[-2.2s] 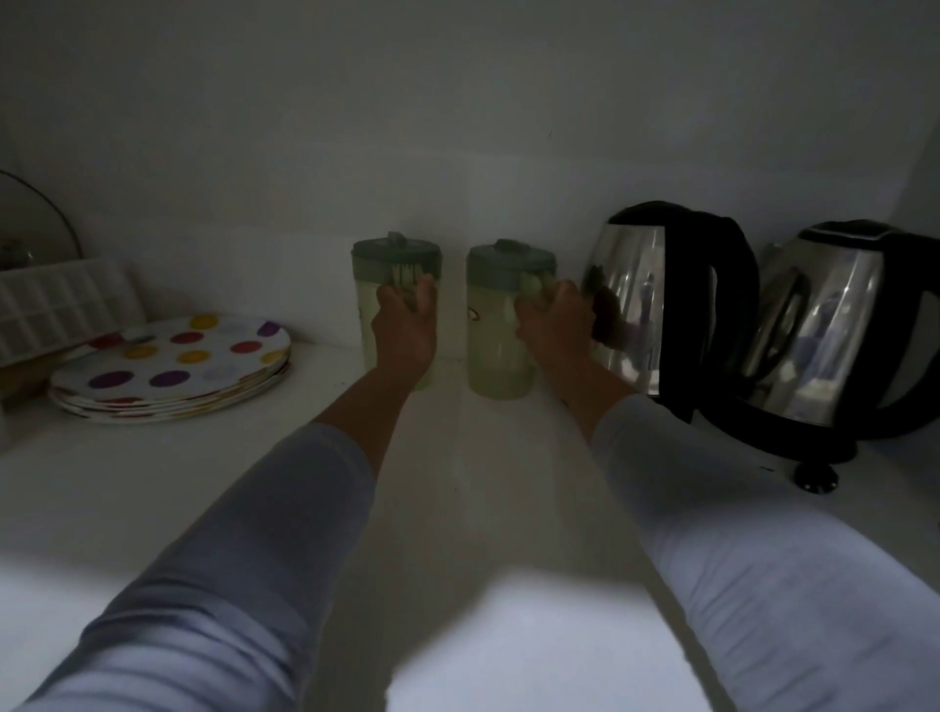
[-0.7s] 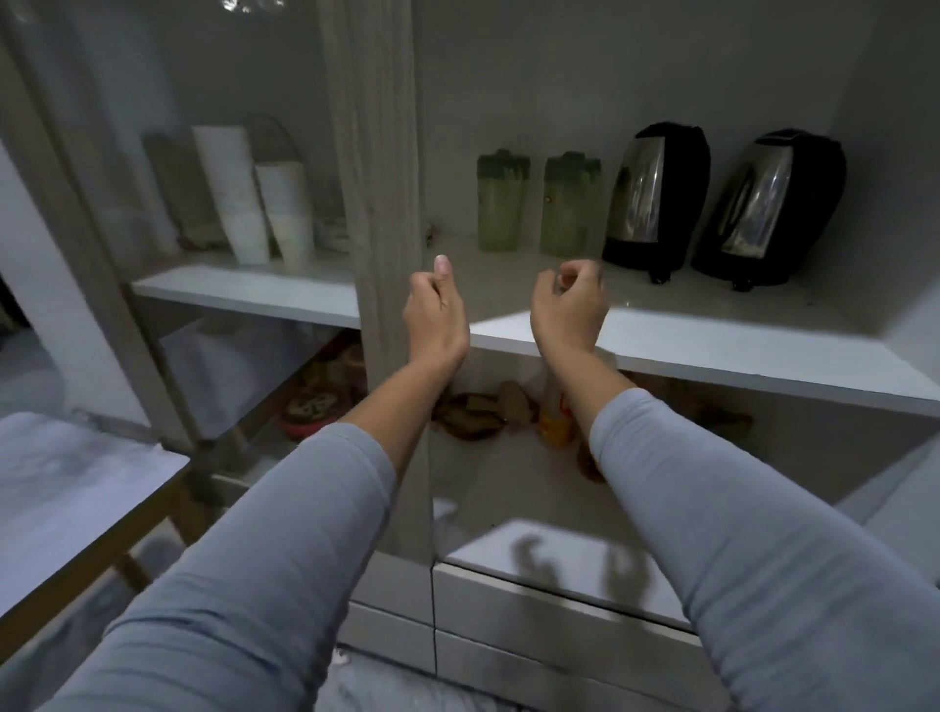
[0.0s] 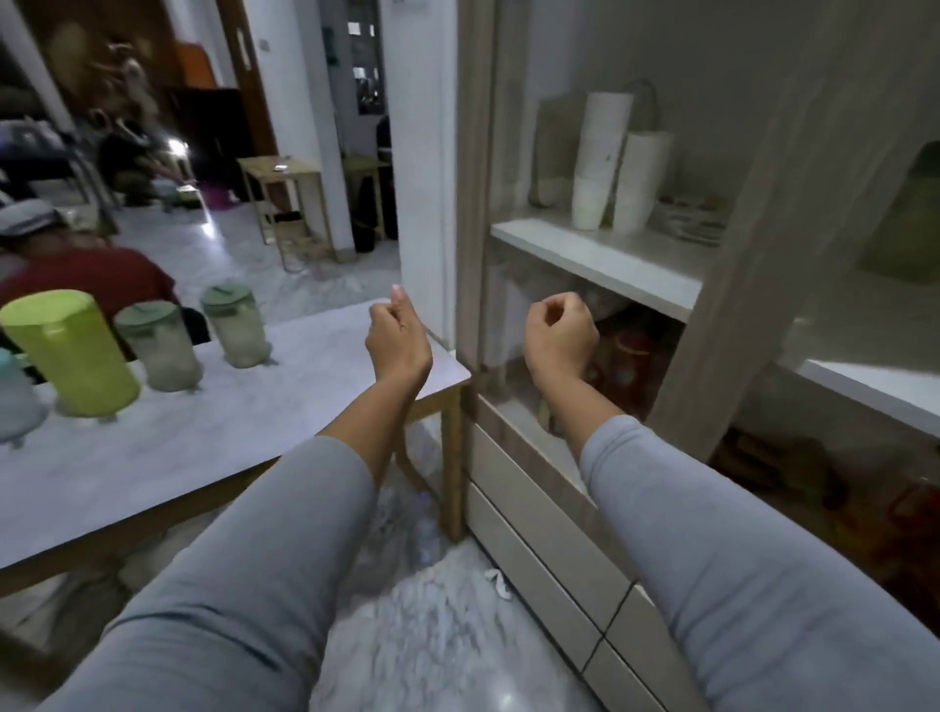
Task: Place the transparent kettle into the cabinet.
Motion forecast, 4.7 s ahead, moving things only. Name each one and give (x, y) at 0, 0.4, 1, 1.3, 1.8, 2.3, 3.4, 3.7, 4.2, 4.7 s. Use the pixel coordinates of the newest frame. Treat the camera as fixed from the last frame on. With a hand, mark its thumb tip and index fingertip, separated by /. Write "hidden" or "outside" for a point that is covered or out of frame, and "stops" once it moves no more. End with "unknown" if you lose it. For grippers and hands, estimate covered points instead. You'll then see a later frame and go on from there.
translucent pitcher with round green lid: (160, 346) (160, 346) (160, 346) (160, 346) (156, 340) (157, 345) (260, 296) (351, 331) (524, 408) (837, 396)
translucent pitcher with round green lid: (237, 326) (237, 326) (237, 326) (237, 326) (237, 326) (235, 321) (364, 304) (463, 353) (659, 478) outside
left hand: (393, 285)/(408, 312) (272, 285)/(290, 313) (112, 302)/(122, 326) (136, 310)/(131, 333) (171, 325)/(150, 346) (174, 332)/(157, 349) (249, 287)/(245, 303) (337, 322)/(331, 336) (520, 409)/(507, 416) (853, 422)/(811, 416)
right hand: (547, 304)/(541, 310) (415, 277)/(412, 288) (278, 280)/(277, 287) (256, 284)/(262, 285) (235, 307)/(258, 302) (240, 314)/(251, 319) (358, 292)/(380, 301) (454, 338)/(476, 352) (668, 464)/(691, 486) outside

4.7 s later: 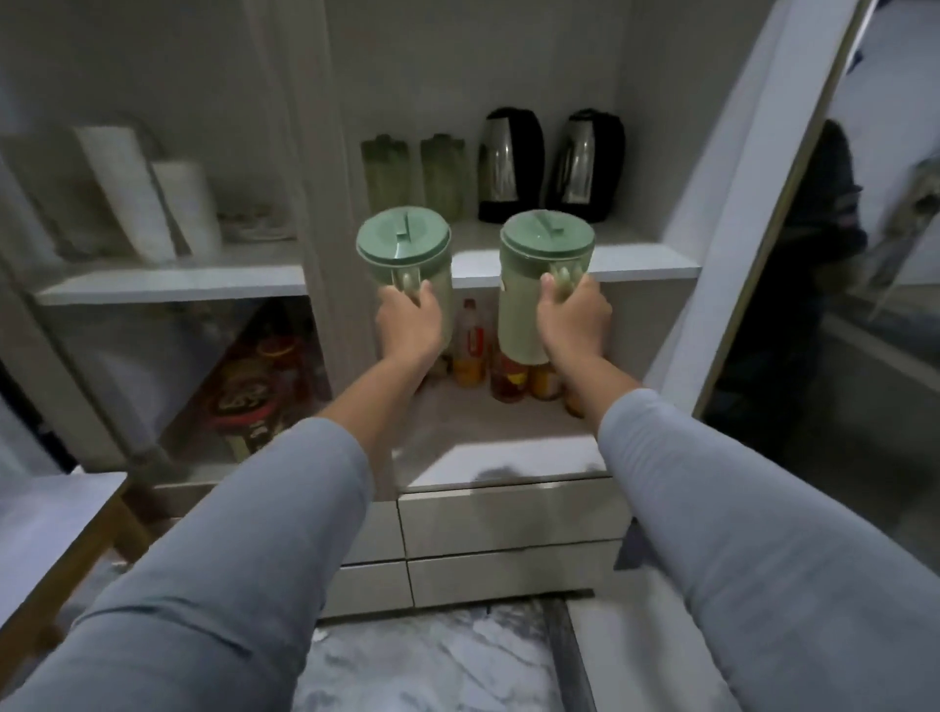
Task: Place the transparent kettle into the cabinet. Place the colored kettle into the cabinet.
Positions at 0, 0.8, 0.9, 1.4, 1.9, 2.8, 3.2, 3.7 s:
translucent pitcher with round green lid: (407, 279) (526, 182) (528, 190) (538, 192) (547, 191) (548, 195) (548, 195) hidden
translucent pitcher with round green lid: (540, 286) (626, 174) (624, 179) (618, 191) (626, 190) (630, 192) (630, 192) hidden
left hand: (417, 282)/(404, 294) (545, 158)/(523, 178) (547, 161)/(525, 182) (566, 163)/(539, 179) (581, 161)/(554, 177) (550, 183)/(540, 210) (422, 248)/(425, 275) (11, 455)/(31, 487)
right hand: (547, 275)/(564, 286) (642, 148)/(651, 160) (639, 152)/(652, 159) (636, 161)/(652, 162) (644, 164)/(659, 163) (641, 208)/(671, 210) (539, 263)/(555, 259) (277, 375)/(288, 362)

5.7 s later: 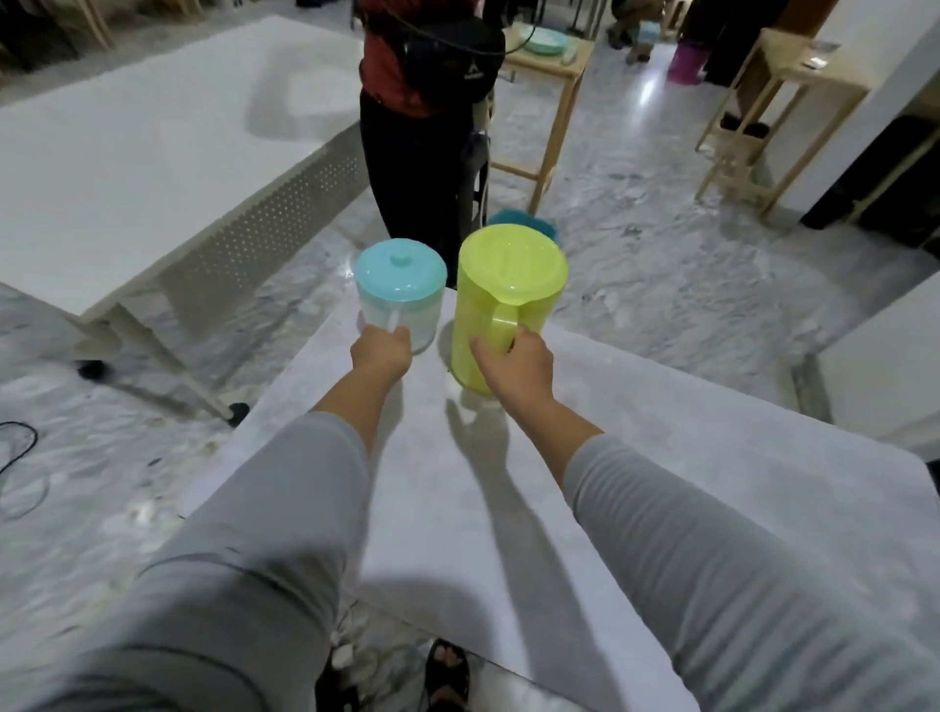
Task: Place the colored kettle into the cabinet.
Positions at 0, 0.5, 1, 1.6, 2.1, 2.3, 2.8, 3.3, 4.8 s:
clear pitcher with blue lid: (401, 297) (401, 298) (402, 336) (605, 600) hidden hidden hidden hidden hidden
tall lime-green pitcher: (504, 308) (505, 305) (536, 368) outside hidden hidden hidden hidden hidden
left hand: (399, 322)/(383, 336) (400, 325)/(396, 340) (382, 355)/(393, 358) (551, 640)/(574, 626) unknown
right hand: (473, 333)/(489, 339) (487, 329)/(488, 331) (519, 400)/(525, 391) outside unknown

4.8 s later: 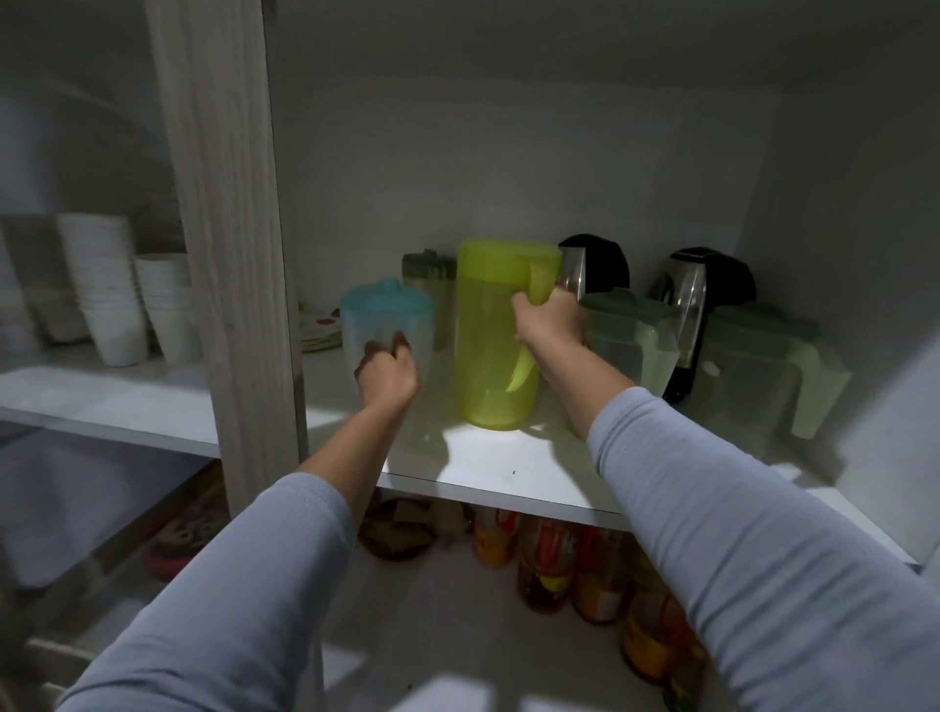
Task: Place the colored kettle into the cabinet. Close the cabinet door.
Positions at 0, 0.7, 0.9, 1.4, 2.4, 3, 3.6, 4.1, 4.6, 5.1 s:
clear pitcher with blue lid: (388, 338) (368, 358) (368, 358) (368, 358) (368, 358) (368, 358) (368, 358) (368, 358) hidden hidden
tall lime-green pitcher: (502, 333) (485, 341) stops
wood-framed glass cabinet door: hidden hidden hidden hidden hidden hidden hidden outside (673, 477) (652, 451)
left hand: (392, 330)/(386, 355) (425, 378)/(397, 377) (433, 446)/(407, 437) outside unknown
right hand: (513, 290)/(517, 303) (549, 340)/(580, 346) (597, 434)/(632, 441) unknown

